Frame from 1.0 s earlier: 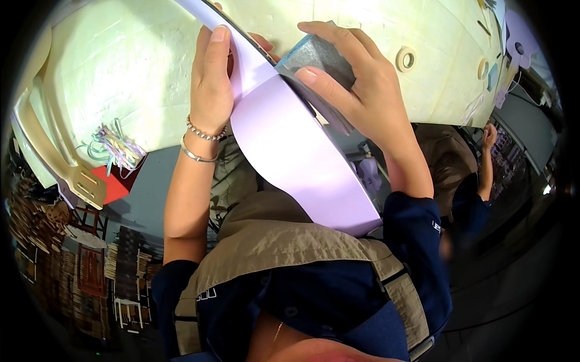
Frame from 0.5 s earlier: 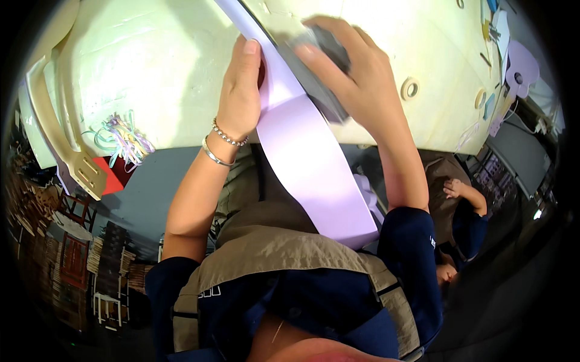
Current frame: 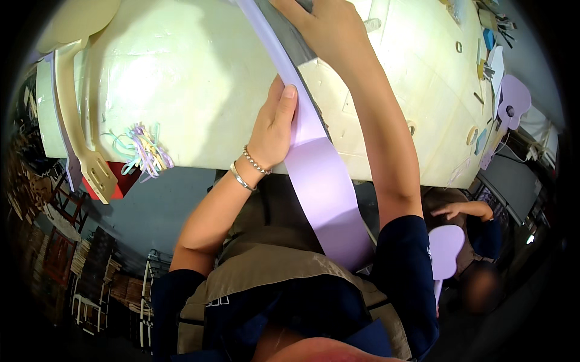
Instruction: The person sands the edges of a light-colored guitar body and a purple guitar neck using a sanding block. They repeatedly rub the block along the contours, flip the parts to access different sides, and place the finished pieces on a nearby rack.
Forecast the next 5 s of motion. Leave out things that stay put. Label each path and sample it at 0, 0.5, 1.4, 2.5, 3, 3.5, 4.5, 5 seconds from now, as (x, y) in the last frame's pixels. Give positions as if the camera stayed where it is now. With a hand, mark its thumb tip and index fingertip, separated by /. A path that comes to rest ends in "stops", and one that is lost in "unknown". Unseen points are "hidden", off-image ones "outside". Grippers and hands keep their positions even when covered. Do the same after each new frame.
purple ukulele: (314, 149) (320, 153) (314, 151) outside (260, 4) (255, 13) (247, 14) (249, 18)
gray sanding block: (295, 32) (282, 11) (285, 14) (392, 130) (391, 114) stops
knife with tape-wrapped handle: (372, 25) (372, 25) (372, 25) (372, 25) (369, 34) (367, 42) (378, 63) (384, 25)
clear plastic ruler: (379, 18) (379, 18) (379, 18) hidden hidden hidden (342, 101) (317, 68)
left hand: (288, 88)/(297, 77) (293, 91)/(299, 76) (295, 90)/(300, 75) (305, 39)/(315, 46) (299, 123)/(287, 89) (305, 118)/(294, 89) (293, 34)/(303, 31) (323, 30)/(318, 42)
right hand: outside outside outside (391, 103)/(402, 92) (328, 24)/(349, 15) (363, 28)/(354, 15) (339, 72)/(341, 53) (367, 31)/(352, 14)

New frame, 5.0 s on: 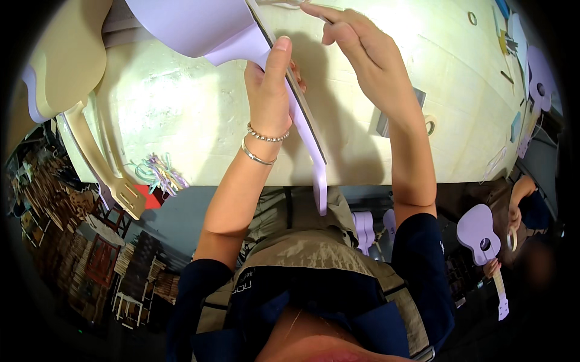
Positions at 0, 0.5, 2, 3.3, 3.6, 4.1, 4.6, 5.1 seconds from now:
purple ukulele: (231, 36) (239, 39) (250, 39) (250, 37) (251, 37) (252, 38) (247, 40) (254, 41)
knife with tape-wrapped handle: (324, 19) (267, 18) (257, 22) (302, 19) (294, 11) (305, 27) (302, 29) (330, 85)
clear plastic ruler: (291, 81) (300, 90) (304, 94) (303, 80) (307, 79) (307, 80) (305, 79) (305, 85)
left hand: (285, 39)/(290, 51) (290, 41)/(295, 61) (294, 44)/(302, 62) (310, 112)/(298, 88) (316, 140)/(311, 113) stops
right hand: (331, 27)/(311, 11) (297, 29)/(295, 22) (301, 27)/(305, 24) (292, 27)/(281, 17) (288, 17)/(276, 9) (298, 32)/(289, 24) (295, 39)/(285, 29) (319, 79)/(304, 75)

